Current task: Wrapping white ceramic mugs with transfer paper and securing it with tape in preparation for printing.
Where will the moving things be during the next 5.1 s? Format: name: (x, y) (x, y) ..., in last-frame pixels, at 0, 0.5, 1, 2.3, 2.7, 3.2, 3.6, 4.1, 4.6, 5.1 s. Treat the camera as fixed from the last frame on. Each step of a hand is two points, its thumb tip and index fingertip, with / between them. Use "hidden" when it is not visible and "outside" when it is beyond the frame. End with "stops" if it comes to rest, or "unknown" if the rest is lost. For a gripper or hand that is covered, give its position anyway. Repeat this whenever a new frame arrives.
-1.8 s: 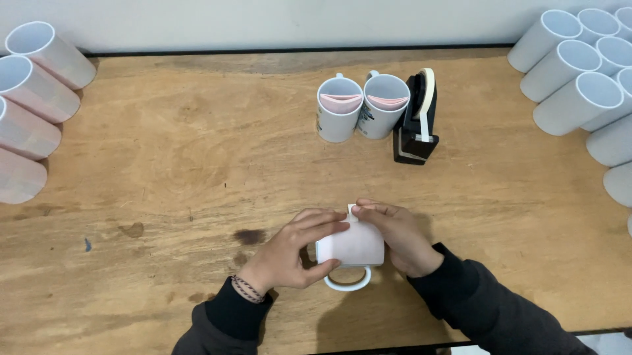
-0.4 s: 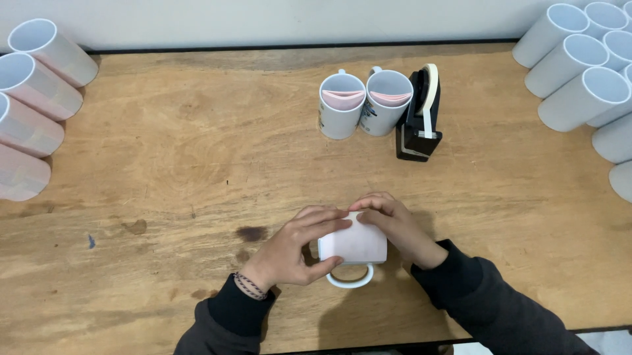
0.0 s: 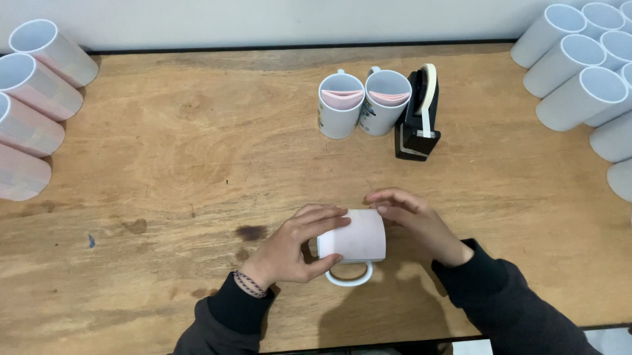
small strip of tape: hidden hidden hidden hidden hidden (425, 125) (426, 126) (427, 139) (425, 141) (377, 260)
left hand: (342, 258)/(349, 222) (347, 258)/(356, 222) (349, 257)/(358, 222) (347, 262)/(355, 224) (345, 261)/(356, 238) (343, 264)/(354, 240) (340, 262)/(353, 238) (340, 264)/(353, 238) stops
right hand: (377, 208)/(366, 193) (378, 261)/(375, 208) (378, 261)/(376, 208) (378, 259)/(374, 209) (377, 262)/(374, 209) (430, 124)/(430, 129) (429, 126)/(430, 129) (427, 138)/(435, 146) (428, 145)/(428, 149) (385, 263)/(382, 260)

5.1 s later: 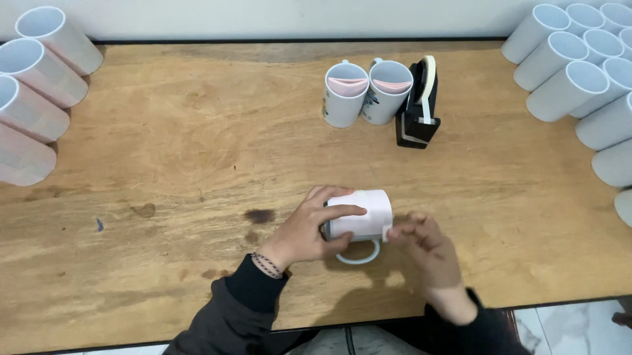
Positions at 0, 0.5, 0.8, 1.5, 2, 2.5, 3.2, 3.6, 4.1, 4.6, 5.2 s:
white mug wrapped in pink paper: (358, 217) (357, 217) (357, 217) (359, 217) (359, 220) (364, 192) (363, 133) (386, 162) (395, 161) (382, 159) (373, 148)
small strip of tape: (386, 234) (364, 239) (362, 236) (359, 235) hidden hidden hidden hidden hidden hidden hidden
left hand: (351, 236)/(364, 215) (348, 237)/(362, 217) (349, 236)/(362, 216) (351, 237)/(364, 217) (352, 243)/(365, 216) (359, 228)/(316, 178) (345, 222)/(310, 65) (352, 223)/(359, 103) (363, 225)/(371, 106) (357, 226)/(360, 88) (357, 209)/(353, 82)
right hand: (394, 236)/(392, 234) (367, 239)/(366, 240) (365, 235)/(366, 237) (367, 239)/(365, 237) (384, 256)/(404, 170) (370, 230)/(414, 172) (358, 235)/(422, 135) (396, 233)/(438, 121) (409, 225)/(447, 122) (414, 229)/(418, 84) (392, 210)/(404, 73)

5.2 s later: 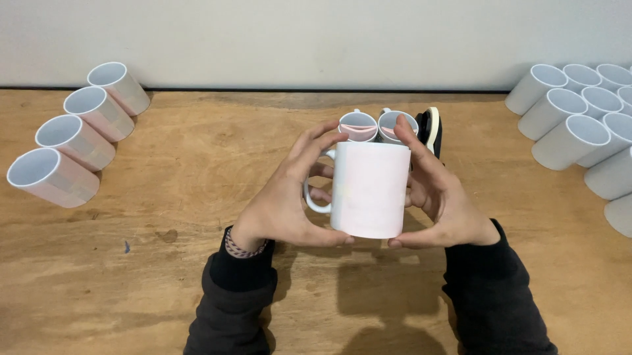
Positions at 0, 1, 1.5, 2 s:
white mug wrapped in pink paper: (369, 190) (362, 171) (380, 166) (402, 177)
left hand: (353, 242)/(353, 136) (310, 217)/(336, 139) (339, 217)/(371, 150) (355, 242)/(328, 111)
right hand: (387, 245)/(396, 130) (381, 248)/(418, 129) (397, 232)/(451, 122) (401, 222)/(492, 151)

